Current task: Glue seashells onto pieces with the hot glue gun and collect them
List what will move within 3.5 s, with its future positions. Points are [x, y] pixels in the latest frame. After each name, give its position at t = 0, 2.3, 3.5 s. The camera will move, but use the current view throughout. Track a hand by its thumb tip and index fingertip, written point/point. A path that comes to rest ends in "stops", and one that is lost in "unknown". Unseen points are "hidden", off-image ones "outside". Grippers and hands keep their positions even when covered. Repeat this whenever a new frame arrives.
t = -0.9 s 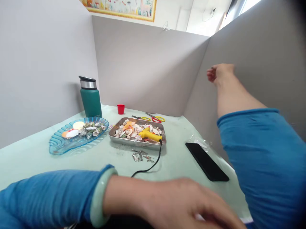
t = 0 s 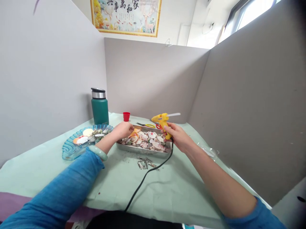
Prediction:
yellow hot glue gun: [163, 122] [173, 130] [171, 131]
right hand: [162, 127]/[160, 127] [163, 136]/[163, 134] [161, 137]/[162, 135]

